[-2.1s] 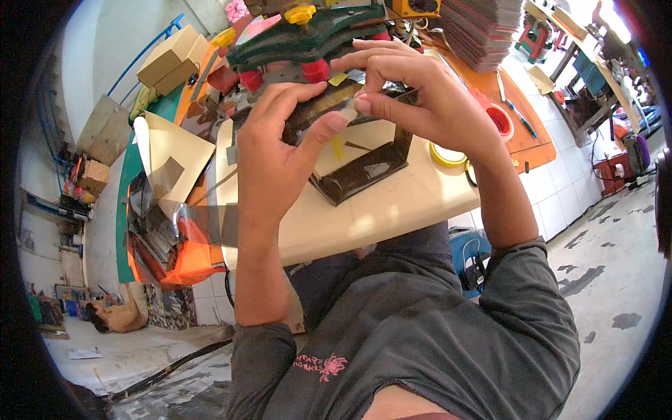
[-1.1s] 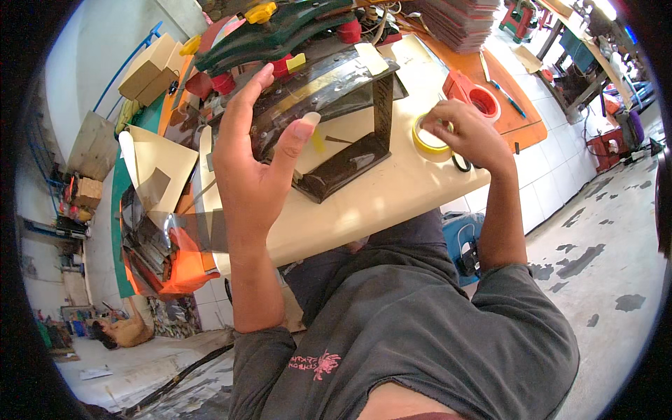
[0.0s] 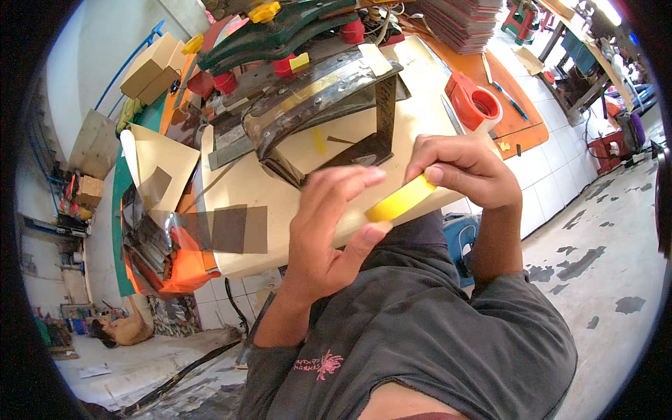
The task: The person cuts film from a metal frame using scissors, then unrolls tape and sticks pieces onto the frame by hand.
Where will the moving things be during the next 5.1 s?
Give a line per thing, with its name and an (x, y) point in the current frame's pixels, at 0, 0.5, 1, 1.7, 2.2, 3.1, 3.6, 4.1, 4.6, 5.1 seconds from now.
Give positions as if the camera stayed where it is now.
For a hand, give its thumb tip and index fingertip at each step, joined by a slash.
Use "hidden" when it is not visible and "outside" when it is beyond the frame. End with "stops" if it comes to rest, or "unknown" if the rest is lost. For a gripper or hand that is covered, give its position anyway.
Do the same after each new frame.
yellow tape roll: (402, 198) (337, 203) (343, 208) (326, 220) (324, 214) (308, 230) (267, 201) (262, 202) stops
short piece of yellow tape: hidden hidden hidden (378, 225) (372, 208) (439, 156) (456, 100) (368, 29) (327, 29) (324, 51)
left hand: (385, 224)/(367, 184) (370, 236)/(357, 228) (380, 247)/(363, 235) (363, 245)/(350, 248) (364, 237)/(353, 236) (339, 254)/(331, 250) (281, 210)/(270, 200) (299, 117)/(266, 69) (313, 121)/(293, 78) (313, 118)/(293, 80)
right hand: (427, 171)/(410, 176) (381, 201)/(371, 172) (382, 197)/(380, 185) (386, 217)/(386, 209) (368, 231)/(379, 178) (417, 153)/(418, 144) (432, 104)/(438, 84) (354, 101)/(365, 10) (319, 87)/(320, 9) (338, 107)/(305, 41)

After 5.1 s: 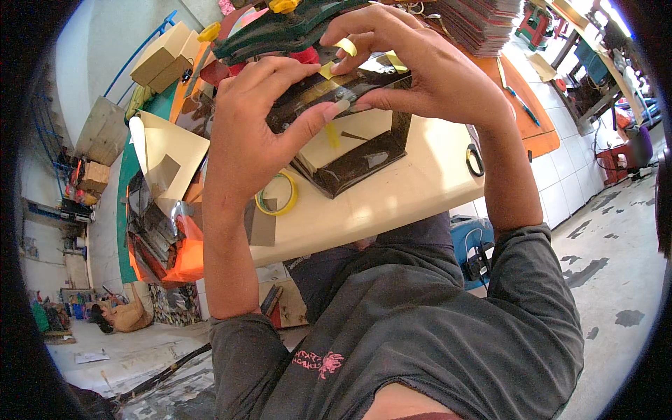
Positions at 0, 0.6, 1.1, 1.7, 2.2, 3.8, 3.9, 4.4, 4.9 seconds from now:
short piece of yellow tape: (346, 46) (376, 23) (362, 76) (345, 89) stops
left hand: (331, 112)/(312, 74) (324, 101)/(321, 78) (321, 98)/(321, 78) (320, 96)/(317, 82) (316, 96)/(316, 81) (309, 95)/(321, 77) (309, 95)/(321, 77) (309, 96)/(319, 78) (312, 93)/(330, 71)
right hand: (357, 102)/(329, 35) (366, 43)/(364, 14) (349, 74)/(320, 64) (339, 90)/(314, 68) (340, 93)/(330, 55) (361, 126)/(355, 83) (361, 127)/(355, 83) (356, 132)/(352, 88) (356, 130)/(370, 80)

